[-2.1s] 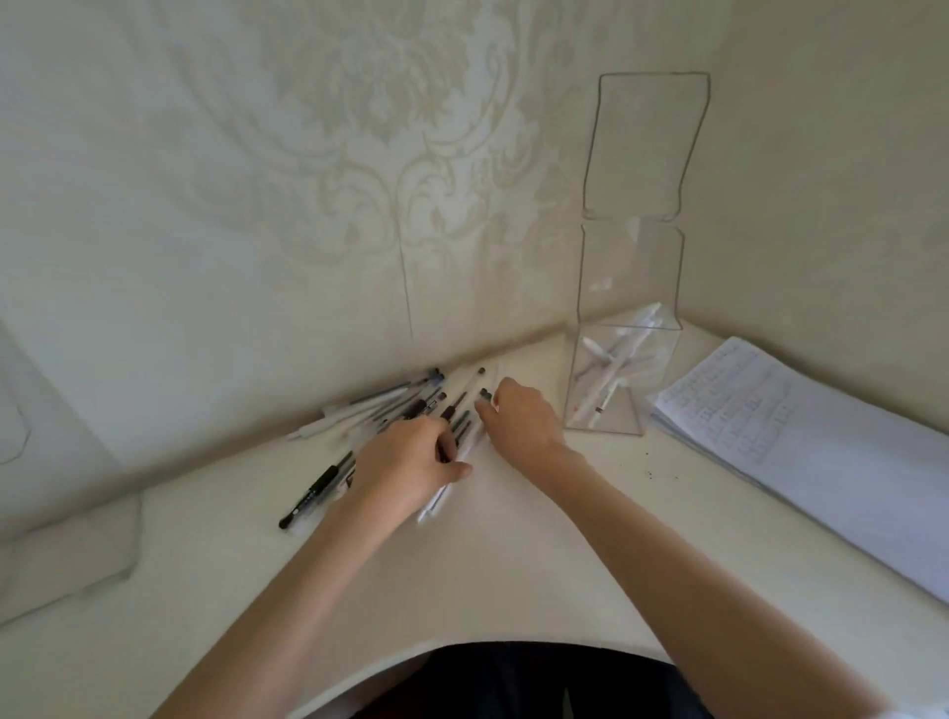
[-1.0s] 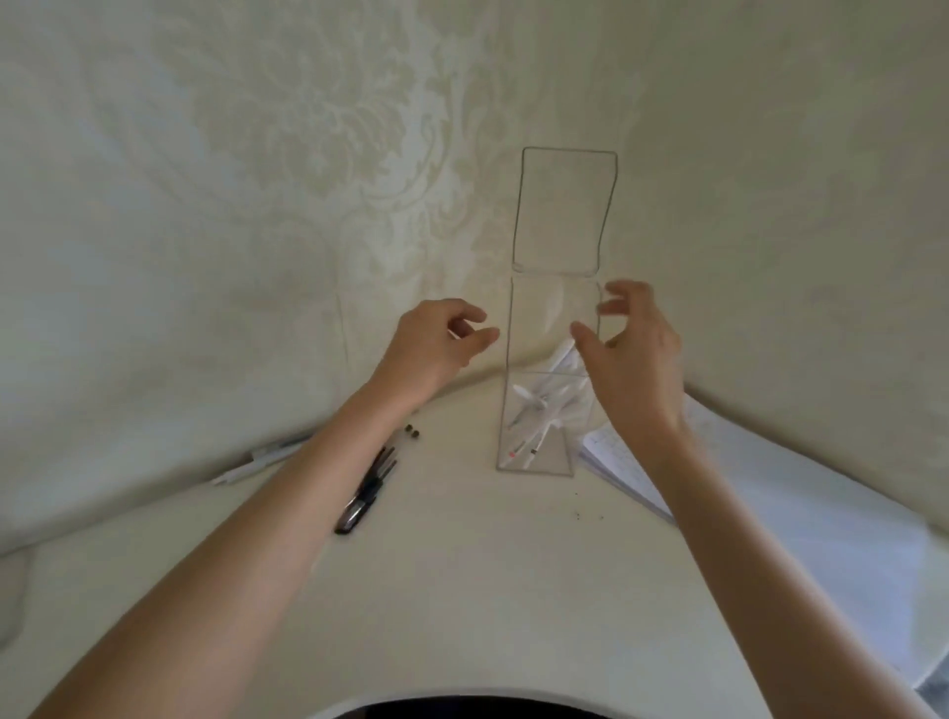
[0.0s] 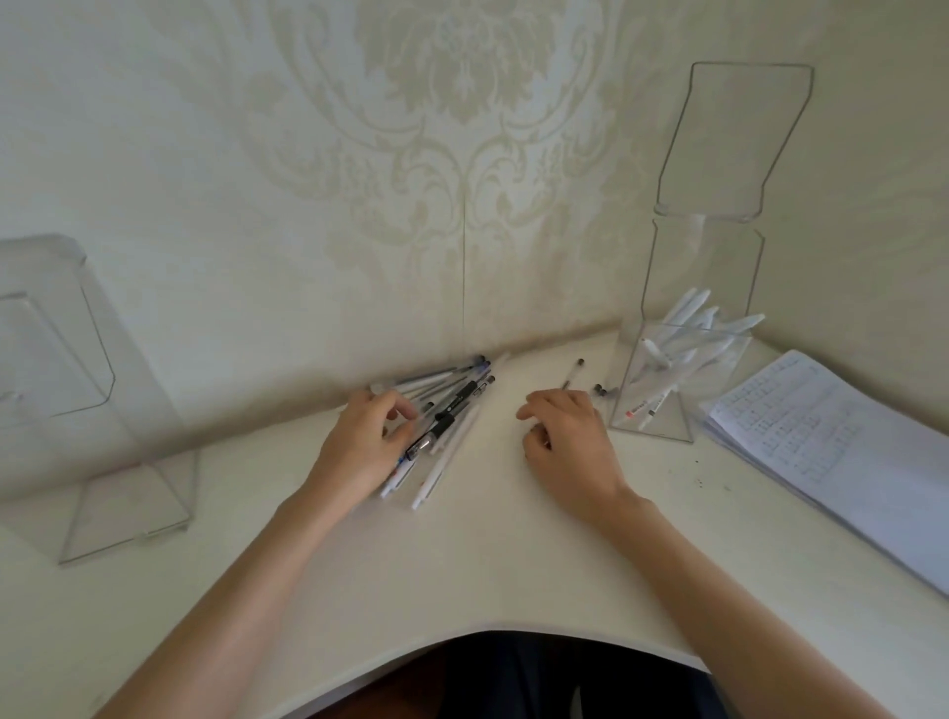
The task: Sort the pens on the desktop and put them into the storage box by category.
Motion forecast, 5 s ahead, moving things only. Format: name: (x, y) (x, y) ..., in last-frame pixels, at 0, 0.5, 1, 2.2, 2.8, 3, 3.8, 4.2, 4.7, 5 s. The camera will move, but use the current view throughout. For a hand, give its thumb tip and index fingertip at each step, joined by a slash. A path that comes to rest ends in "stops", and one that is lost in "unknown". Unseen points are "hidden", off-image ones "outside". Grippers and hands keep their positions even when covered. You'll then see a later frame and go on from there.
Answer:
pair of white pens: (400, 473) (411, 463) (439, 439) (423, 395) (518, 390) (521, 397) (484, 424) (453, 388) (353, 391) (341, 390)
bunch of white pens: hidden hidden hidden (534, 421) (645, 387) (651, 390) (660, 391) (600, 385) (534, 385) (539, 382)
pair of black grip pens: (566, 385) (563, 406) stops
bunch of black grip pens: (452, 409) (485, 417) (493, 400) stops
left hand: (418, 420)/(420, 416) (418, 429)/(412, 408) (445, 434)/(427, 434) (428, 400)/(415, 428) (526, 406)/(506, 390) (524, 411)/(502, 386) (525, 444)/(498, 462) (494, 399)/(482, 414) (373, 399)/(344, 407) (375, 398)/(355, 413)
right hand: (542, 429)/(521, 412) (530, 439)/(480, 393) (547, 421)/(530, 381) (500, 410)/(527, 435) (592, 403)/(591, 433) (598, 402)/(590, 431) (564, 408)/(565, 438) (584, 375)/(567, 383) (515, 375)/(511, 393) (519, 374)/(512, 390)

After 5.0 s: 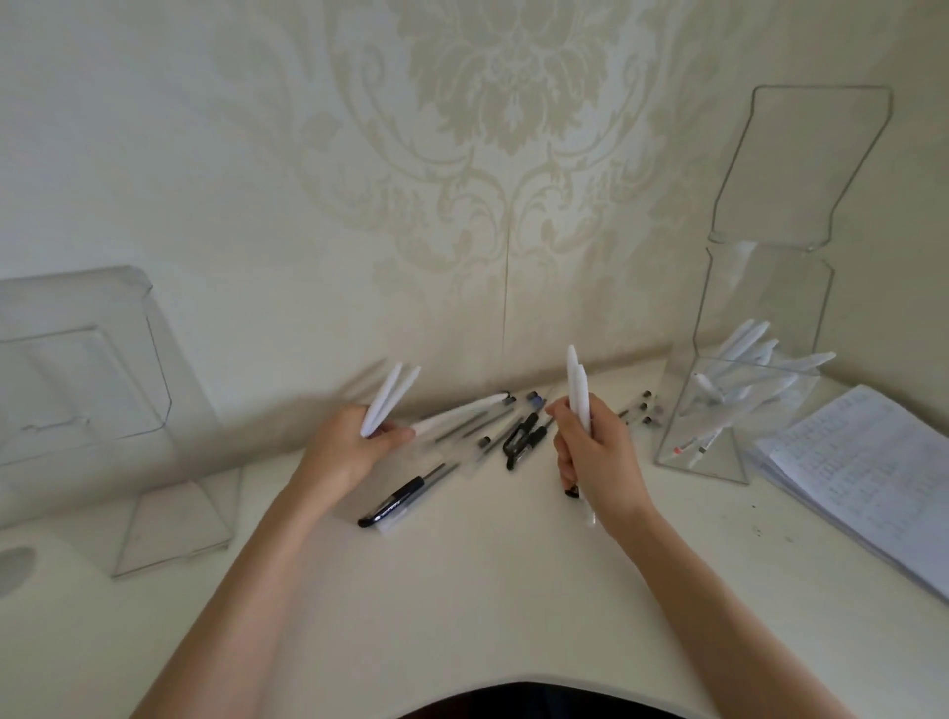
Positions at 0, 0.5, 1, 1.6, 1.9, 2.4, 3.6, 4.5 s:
clear lidded storage box: (746, 371) (746, 371) (746, 371) (746, 371) (746, 371) (746, 371) (743, 367) (749, 332)
pair of white pens: (378, 415) (573, 373) (750, 219) (723, 329) hidden hidden hidden hidden
bunch of white pens: (580, 415) (690, 351) (890, 254) (773, 360) (773, 360) (773, 360) hidden hidden
left hand: (411, 424)/(392, 438) (596, 372)/(588, 413) (791, 201)/(759, 234) (788, 264)/(735, 250) (760, 287)/(706, 255) (736, 320)/(729, 294) (725, 428)/(681, 354) (723, 392)/(695, 339)
right hand: (559, 406)/(551, 422) (672, 319)/(643, 364) (859, 240)/(831, 282) (833, 284)/(828, 306) (904, 270)/(865, 294) (884, 278)/(857, 286) outside/(864, 193) (759, 354)/(777, 330)

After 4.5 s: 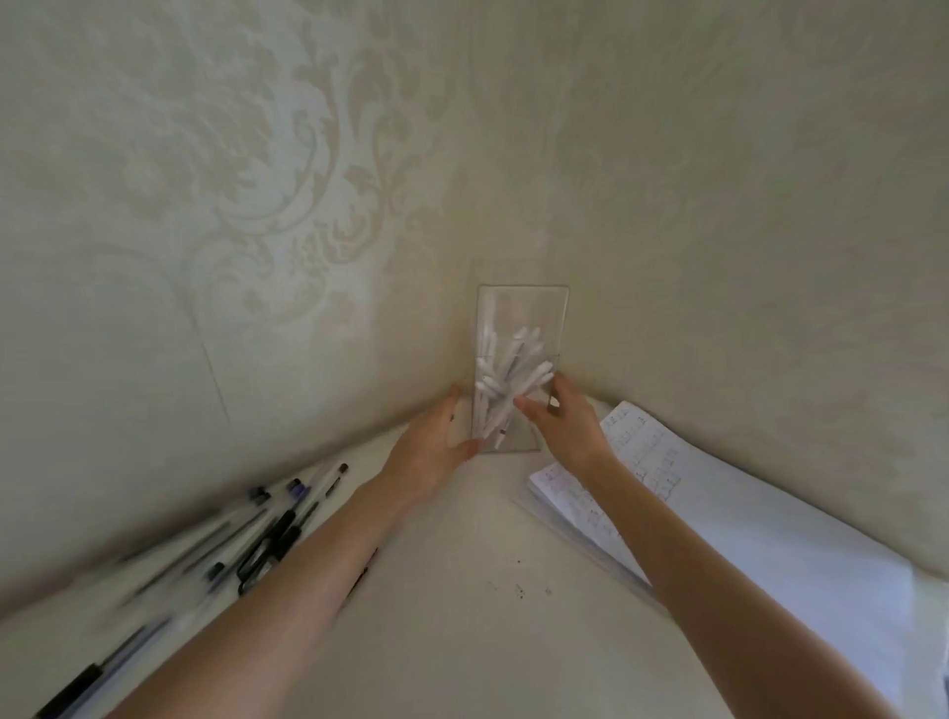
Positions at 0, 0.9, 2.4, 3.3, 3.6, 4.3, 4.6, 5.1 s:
clear lidded storage box: (516, 368) (527, 327) stops
black grip pen: (89, 678) (89, 678) (89, 678) (89, 678) (89, 678) (233, 672) (101, 416) outside
left hand: (489, 439)/(463, 386) (401, 509)/(370, 458) outside outside outside outside outside outside
right hand: (515, 394)/(532, 366) (477, 403)/(515, 357) outside outside outside (194, 655)/(206, 658) (43, 393)/(105, 434) (70, 523)/(103, 515)

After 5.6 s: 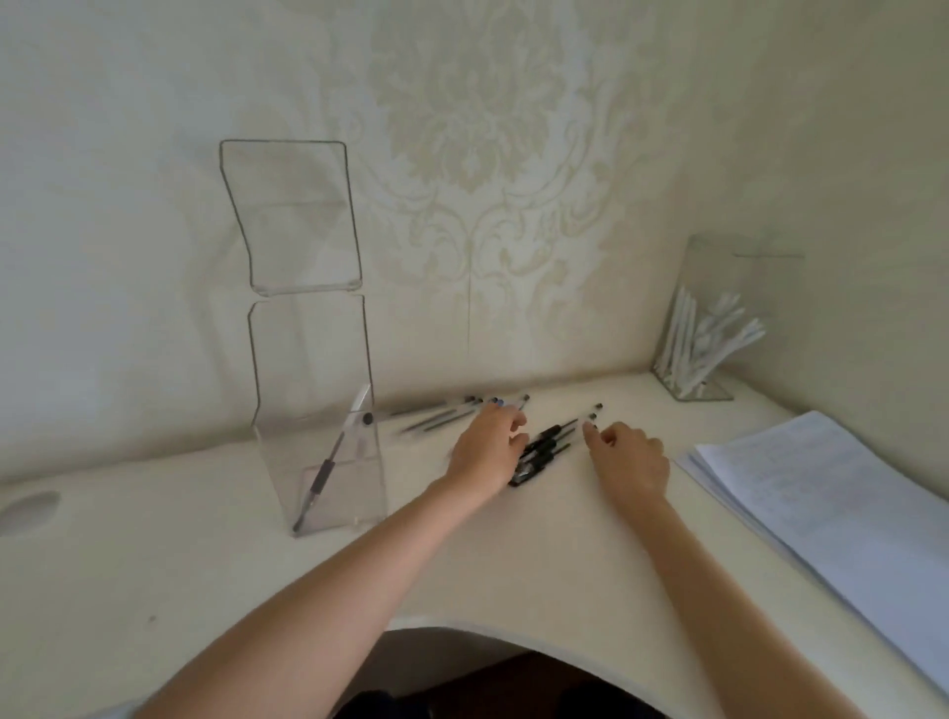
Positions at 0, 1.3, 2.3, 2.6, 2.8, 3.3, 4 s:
clear lidded storage box: (319, 420) (319, 420) (301, 423) (282, 429) stops
pair of black grip pens: (549, 439) (327, 218) (283, 463) hidden hidden hidden hidden
black grip pen: (546, 460) (460, 278) (320, 462) hidden hidden hidden hidden
bunch of clear pens: (442, 415) (442, 415) (442, 415) (442, 415) (427, 421) (460, 471) (485, 454)
bunch of black grip pens: (487, 430) (487, 430) (487, 430) (481, 438) (484, 433) (531, 470) (556, 473)
left hand: (524, 432)/(521, 422) (348, 208)/(361, 226) (313, 496)/(238, 418) (329, 530)/(282, 471) (342, 524)/(268, 450) (357, 542)/(318, 475) (495, 464)/(465, 448)
right hand: (591, 420)/(598, 448) (481, 233)/(477, 252) (398, 481)/(358, 424) (485, 427)/(464, 402) (439, 408)/(435, 408) (477, 453)/(461, 440) (533, 451)/(562, 468)

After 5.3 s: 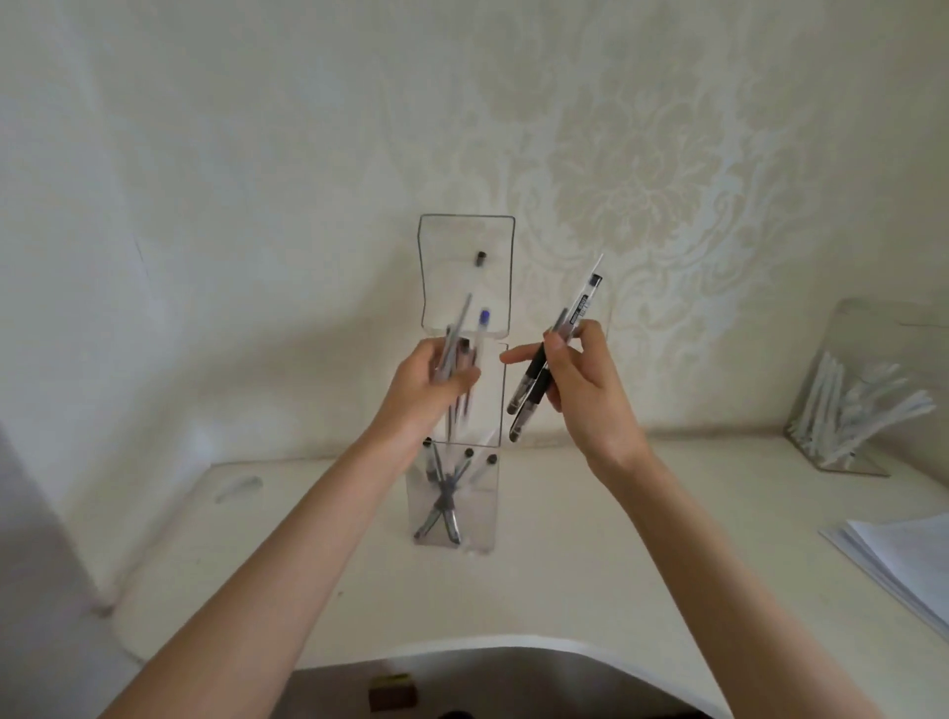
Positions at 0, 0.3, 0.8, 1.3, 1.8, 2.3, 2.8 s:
clear lidded storage box: (873, 391) (873, 391) (873, 391) (873, 391) (873, 391) (873, 391) (895, 392)
clear lidded storage box: (457, 449) (457, 449) (455, 445) (457, 444) (470, 448) (687, 421) (805, 392)
bunch of clear pens: (461, 356) (433, 467) hidden hidden hidden hidden hidden
bunch of black grip pens: (550, 353) (528, 352) (455, 464) hidden hidden hidden hidden
left hand: (481, 365)/(471, 348) (427, 408)/(398, 367) (469, 492)/(417, 402) (470, 488)/(418, 404) (480, 501)/(446, 421) (682, 466)/(632, 388) (802, 444)/(746, 378)
right hand: (553, 334)/(553, 348) (528, 338)/(534, 352) (533, 334)/(529, 319) (522, 287)/(516, 264) (489, 464)/(503, 418) (735, 455)/(735, 448) (858, 445)/(909, 429)

